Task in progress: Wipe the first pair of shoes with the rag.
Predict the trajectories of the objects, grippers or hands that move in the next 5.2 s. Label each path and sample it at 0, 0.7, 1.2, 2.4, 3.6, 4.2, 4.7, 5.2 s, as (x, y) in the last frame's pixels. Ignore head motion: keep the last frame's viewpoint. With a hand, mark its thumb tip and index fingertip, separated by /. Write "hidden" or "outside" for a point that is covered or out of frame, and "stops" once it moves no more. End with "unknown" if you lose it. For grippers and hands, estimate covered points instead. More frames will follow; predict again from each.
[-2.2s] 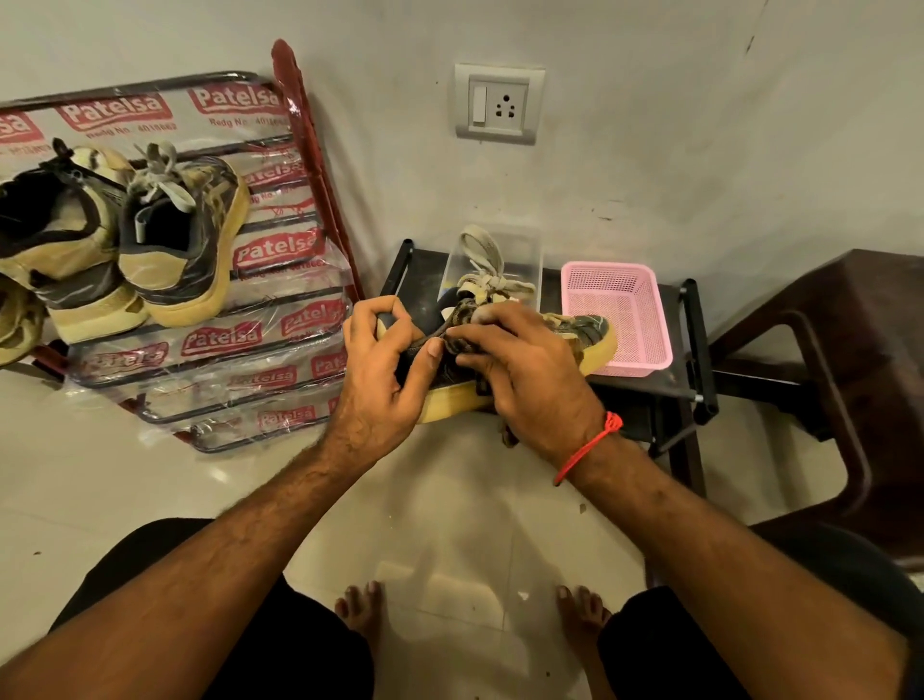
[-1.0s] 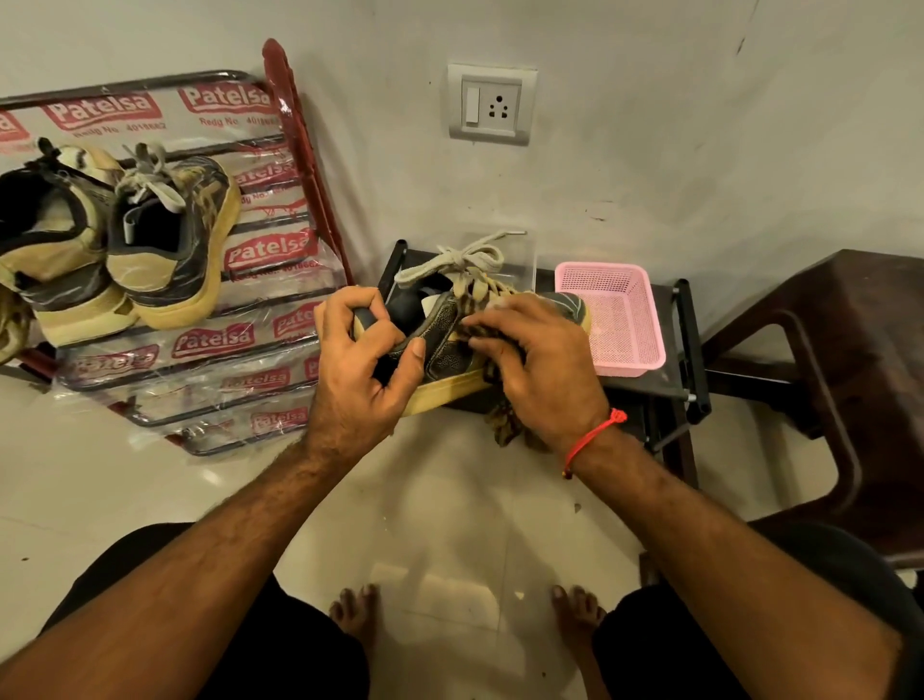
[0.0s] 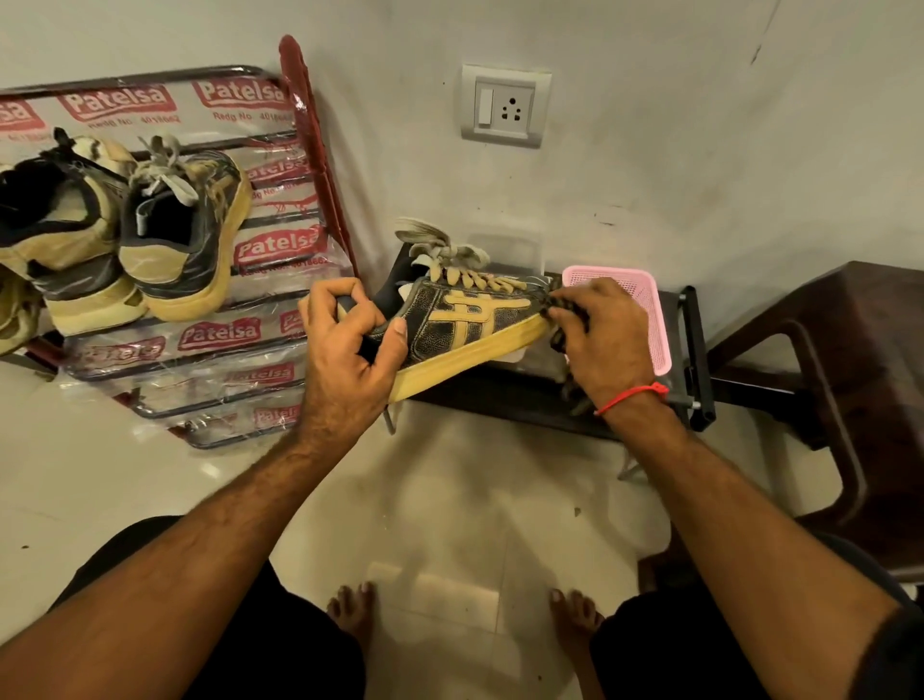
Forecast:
grey sneaker with yellow sole: (455, 320) (466, 326) (464, 343) (481, 332) (464, 330) (460, 347) (460, 342) (466, 377)
brown patterned rag: (569, 354) (556, 380) (474, 360) (453, 385) (546, 326) (507, 404) (557, 397) (592, 436)
left hand: (395, 316)/(382, 332) (410, 324)/(394, 339) (419, 326)/(420, 352) (410, 320)/(409, 347) (389, 304)/(390, 340) (422, 325)/(413, 352) (385, 307)/(382, 335) (417, 335)/(402, 354)
right hand: (558, 305)/(554, 290) (528, 319)/(526, 303) (466, 341)/(462, 323) (449, 362)/(443, 350) (542, 303)/(535, 295) (480, 322)/(471, 309) (533, 314)/(527, 304) (499, 381)/(465, 326)

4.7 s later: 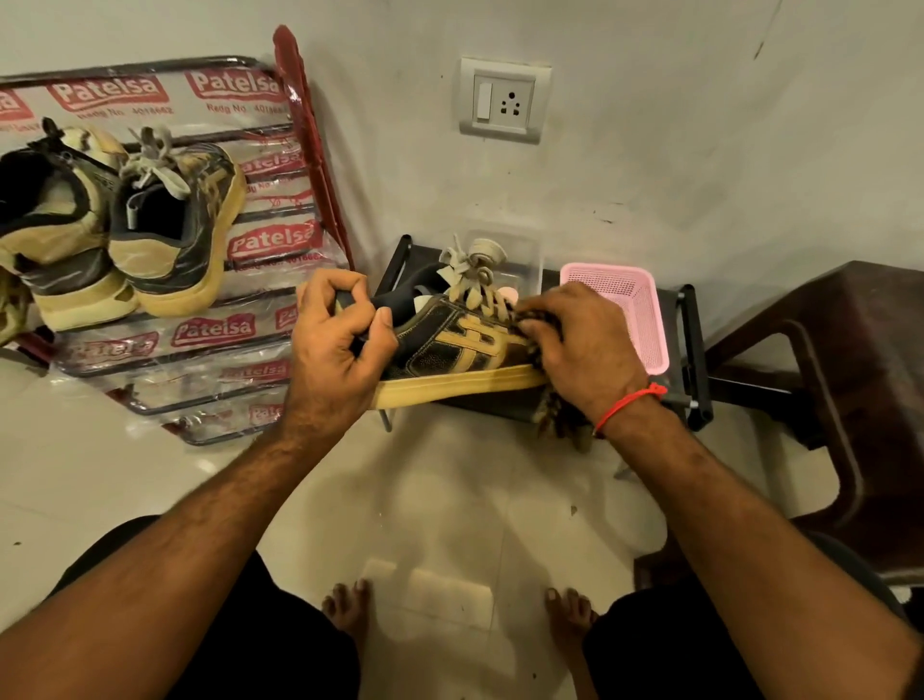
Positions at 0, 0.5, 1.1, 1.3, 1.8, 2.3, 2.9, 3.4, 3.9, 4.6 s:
grey sneaker with yellow sole: (456, 341) (461, 377) (479, 373) (474, 368) (427, 329) (401, 313) (399, 316) (407, 335) (453, 439) (464, 389)
brown patterned rag: (554, 397) (589, 438) (571, 441) (560, 402) (494, 413) (434, 367) (557, 404) (569, 428) (545, 435) (549, 437)
left hand: (380, 305)/(377, 333) (412, 334)/(397, 353) (481, 365)/(441, 335) (450, 343)/(413, 336) (393, 291)/(366, 302) (357, 274)/(336, 292) (320, 256)/(306, 280) (332, 268)/(321, 289) (416, 331)/(399, 345) (483, 424)/(471, 328)
right hand: (530, 313)/(525, 303) (496, 381)/(461, 325) (487, 353)/(489, 336) (518, 295)/(532, 285) (474, 348)/(463, 311) (445, 376)/(429, 350) (527, 337)/(501, 322) (534, 357)/(510, 353) (460, 390)/(455, 334) (488, 336)/(497, 340)

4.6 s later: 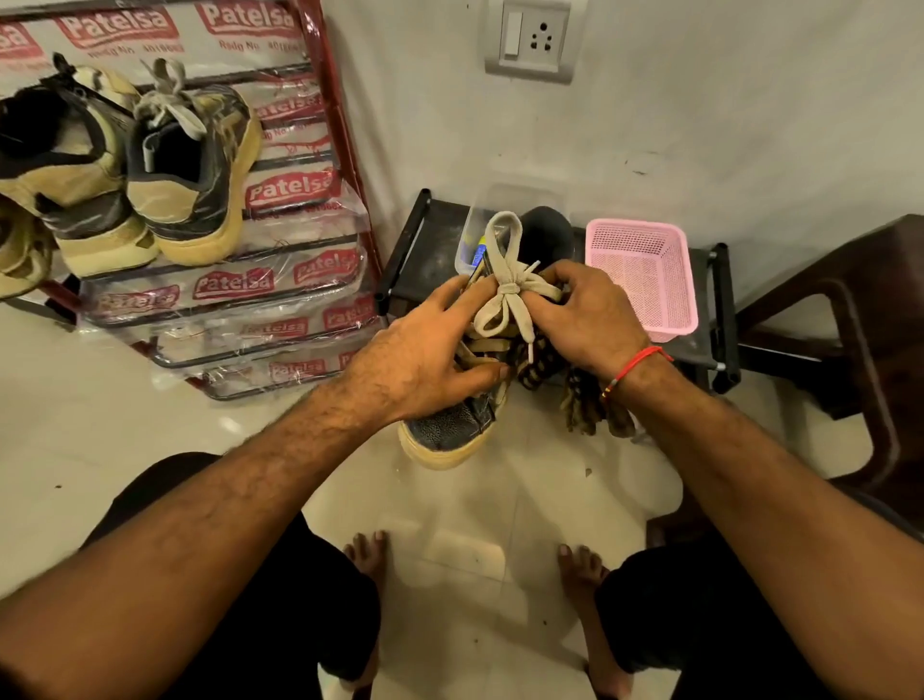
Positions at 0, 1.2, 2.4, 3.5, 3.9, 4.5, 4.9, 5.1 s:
grey sneaker with yellow sole: (488, 339) (436, 326) (445, 332) (440, 337) (451, 362) (453, 354) (441, 338) (454, 342)
brown patterned rag: (575, 390) (465, 406) (484, 417) (505, 374) (505, 327) (504, 304) (499, 322) (593, 263)
left hand: (508, 374)/(497, 277) (427, 260)/(424, 285) (440, 265)/(433, 284) (426, 266)/(438, 273) (460, 281)/(457, 294) (453, 278)/(453, 286) (424, 262)/(437, 270) (431, 274)/(441, 280)
right hand: (515, 284)/(524, 290) (447, 378)/(427, 351) (468, 340)/(451, 315) (477, 358)/(457, 322) (488, 303)/(479, 268) (503, 305)/(490, 275) (501, 307)/(484, 275) (587, 231)/(579, 202)

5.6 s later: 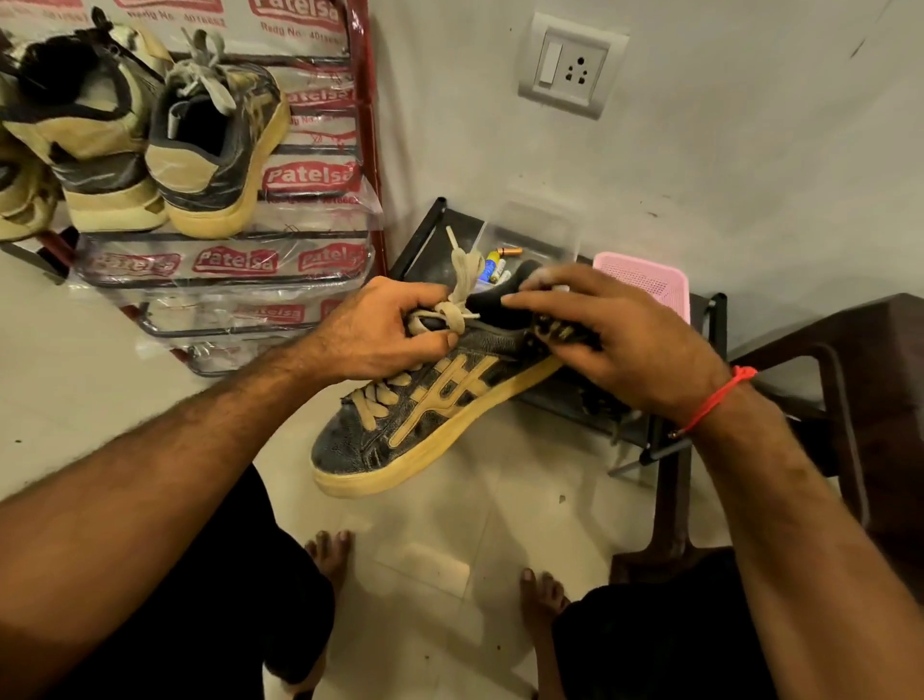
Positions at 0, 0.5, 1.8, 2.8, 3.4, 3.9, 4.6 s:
grey sneaker with yellow sole: (440, 382) (440, 381) (425, 367) (453, 344) (433, 344) (454, 361) (446, 345)
brown patterned rag: (570, 346) (565, 426) (486, 335) (541, 300) (497, 346) (506, 312) (560, 334)
left hand: (455, 334)/(450, 335) (445, 325)/(476, 276) (439, 272)/(437, 314) (427, 264)/(419, 307) (425, 263)/(418, 303) (454, 274)/(440, 310) (420, 251)/(432, 289)
right hand: (541, 339)/(508, 299) (495, 356)/(495, 349) (470, 362)/(487, 290) (538, 321)/(524, 273) (472, 369)/(465, 325) (496, 327)/(493, 288) (550, 355)/(510, 273)

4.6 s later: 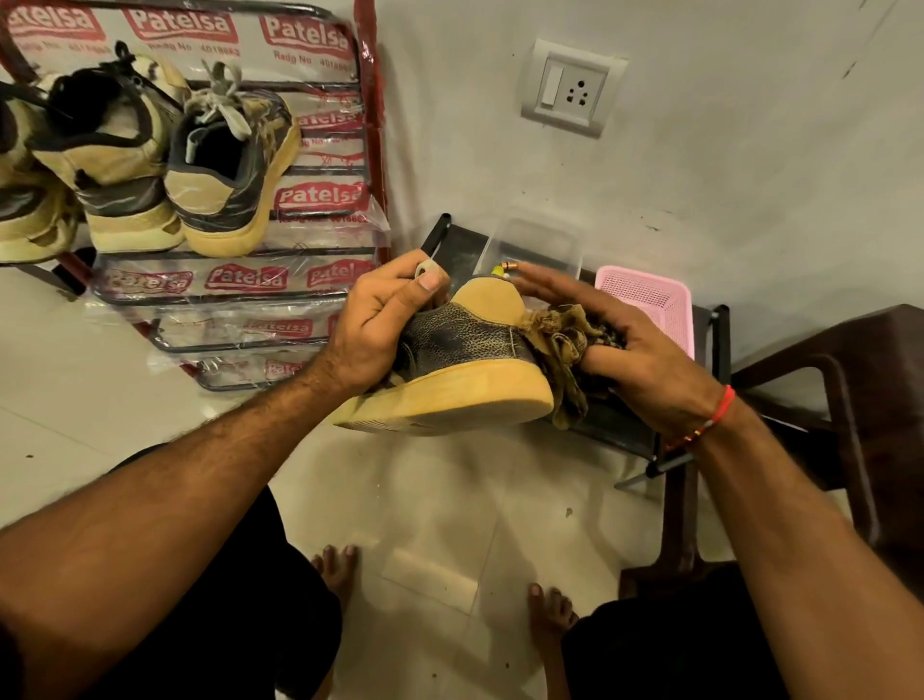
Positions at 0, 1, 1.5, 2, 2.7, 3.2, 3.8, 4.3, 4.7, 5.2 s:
grey sneaker with yellow sole: (455, 361) (444, 356) (415, 380) (432, 371) (444, 359) (429, 362) (442, 363) (446, 386) (447, 376) (444, 368)
brown patterned rag: (566, 349) (536, 338) (459, 402) (482, 369) (511, 352) (490, 363) (537, 343) (512, 396) (507, 371) (485, 342)
left hand: (429, 270)/(440, 306) (465, 277)/(458, 320) (471, 290)/(458, 328) (462, 285)/(441, 328) (450, 277)/(428, 326) (447, 278)/(431, 324) (455, 273)/(444, 320) (461, 295)/(465, 329) (488, 314)/(465, 333) (467, 286)/(460, 313)
right hand: (557, 370)/(517, 291) (530, 340)/(520, 284) (455, 397)/(449, 363) (466, 381)/(458, 345) (497, 361)/(487, 330) (477, 369)/(465, 334) (520, 356)/(503, 295) (494, 373)/(479, 361) (487, 359)/(483, 339) (457, 351)/(466, 314)

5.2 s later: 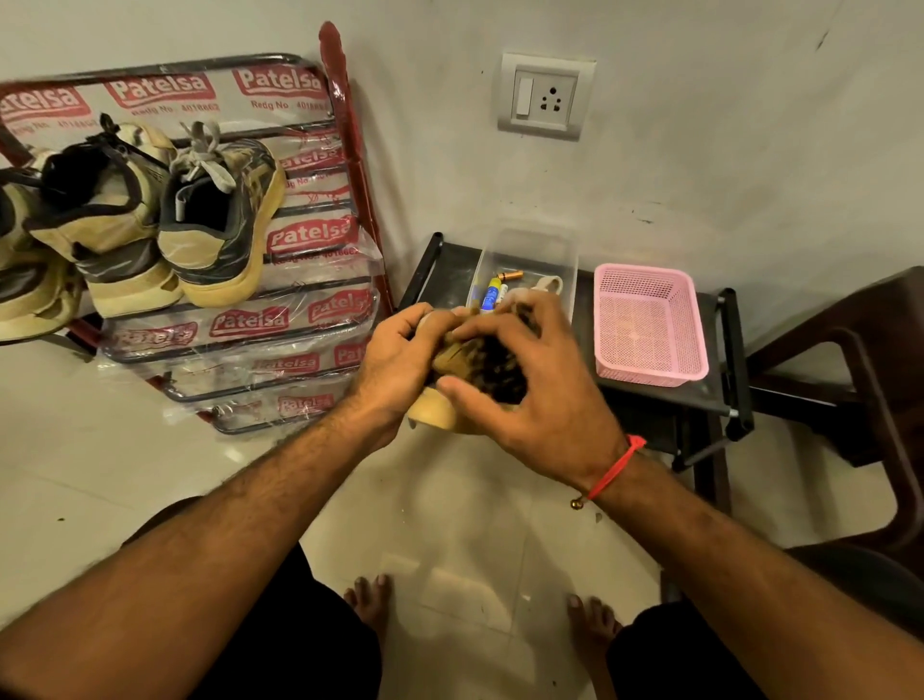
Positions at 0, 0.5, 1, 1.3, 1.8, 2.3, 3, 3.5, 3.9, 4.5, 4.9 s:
grey sneaker with yellow sole: (448, 393) (466, 353) (461, 337) (471, 340) (475, 362) (472, 341) (465, 366) (454, 347) (476, 325) (470, 321) (463, 377)
brown patterned rag: (484, 364) (522, 339) (519, 335) (527, 320) (514, 319) (524, 320) (502, 333) (503, 329) (473, 354) (543, 308) (559, 354)
left hand: (461, 308)/(457, 335) (432, 299)/(432, 312) (414, 281)/(425, 294) (421, 294)/(437, 304) (449, 312)/(443, 329) (435, 289)/(430, 307) (443, 303)/(437, 320) (416, 286)/(444, 301) (403, 285)/(452, 290) (405, 280)/(434, 301) (421, 311)/(407, 322)
right hand: (456, 377)/(462, 337) (524, 331)/(518, 303) (511, 336)/(505, 319) (531, 317)/(523, 300) (503, 335)/(493, 319) (528, 327)/(523, 312) (503, 342)/(495, 328) (502, 339)/(496, 321) (484, 354)/(475, 336) (542, 308)/(535, 291) (539, 356)/(532, 293)

